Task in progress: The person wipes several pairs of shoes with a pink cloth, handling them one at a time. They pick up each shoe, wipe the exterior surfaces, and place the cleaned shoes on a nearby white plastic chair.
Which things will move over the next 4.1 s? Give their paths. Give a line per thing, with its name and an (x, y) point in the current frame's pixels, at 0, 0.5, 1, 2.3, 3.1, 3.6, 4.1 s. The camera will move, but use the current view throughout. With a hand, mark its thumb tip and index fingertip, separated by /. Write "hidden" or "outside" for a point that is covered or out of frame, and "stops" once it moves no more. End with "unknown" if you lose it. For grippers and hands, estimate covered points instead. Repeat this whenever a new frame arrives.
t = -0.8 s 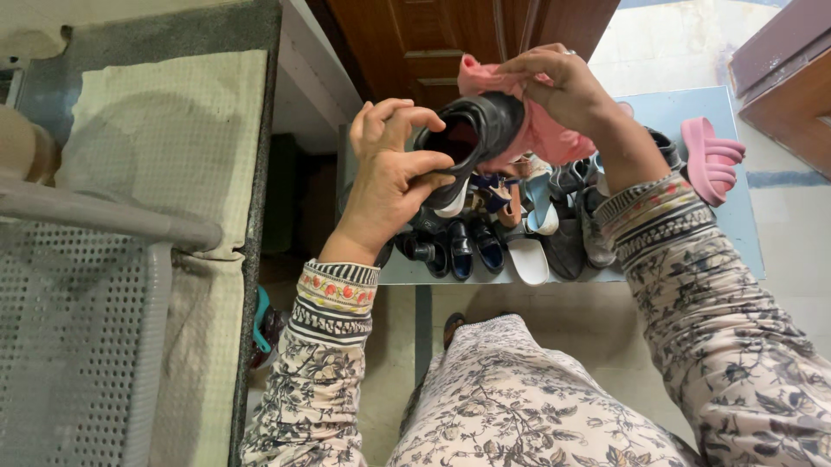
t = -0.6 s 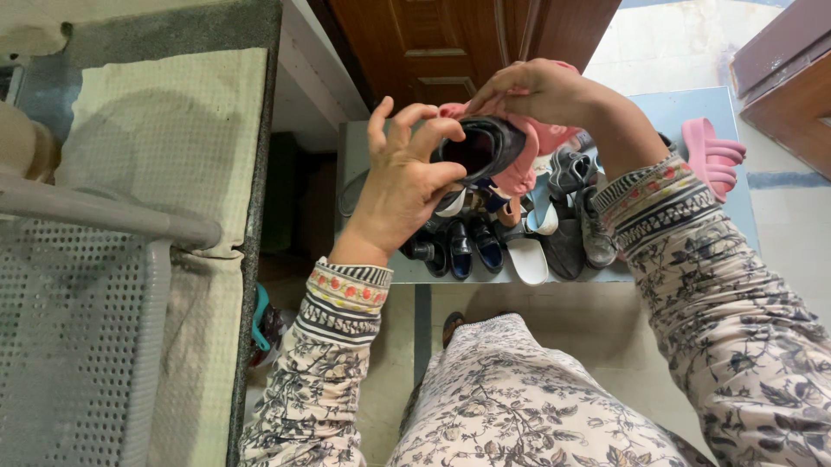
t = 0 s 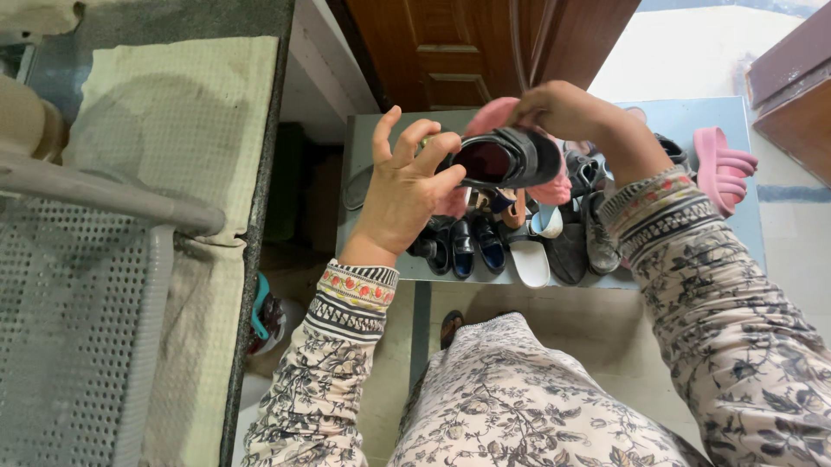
black leather shoe with strap: (504, 158) (475, 151) (419, 142) outside outside outside outside
pink cloth: (526, 158) (547, 191) stops
left hand: (450, 190)/(454, 179) (438, 180)/(435, 168) (362, 169)/(357, 153) outside outside outside outside
right hand: (533, 126)/(513, 126) (526, 183)/(497, 112) (472, 166)/(462, 99) outside outside outside outside

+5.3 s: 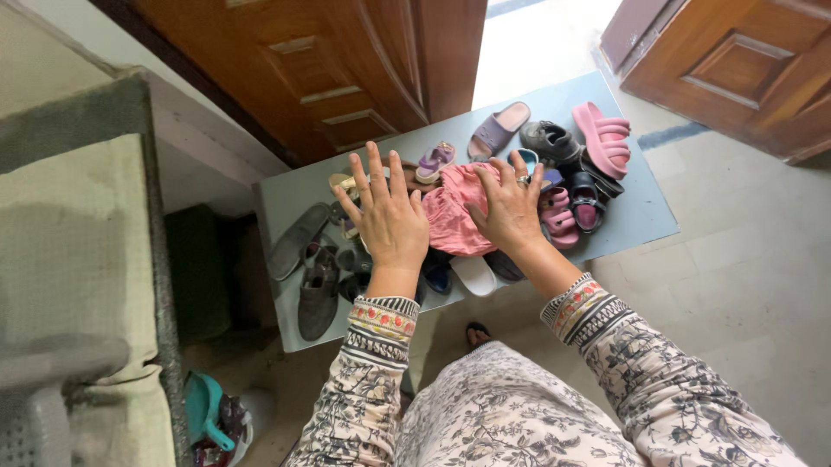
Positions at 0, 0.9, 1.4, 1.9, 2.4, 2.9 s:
pink cloth: (457, 210) (457, 210) (463, 228) (456, 202) (489, 191) (445, 173)
dark gray-black loafer: hidden (504, 123) (504, 123) (520, 138) (475, 118) (390, 199)
left hand: (420, 194)/(394, 153) (448, 196)/(445, 166) (485, 174)/(482, 164) (495, 173)/(495, 174) (432, 195)/(431, 185) (381, 234)/(379, 223)
right hand: (469, 207)/(477, 170) (493, 199)/(511, 162) (479, 220)/(476, 214) (503, 216)/(503, 210) (521, 172)/(520, 159) (441, 153)/(431, 147)

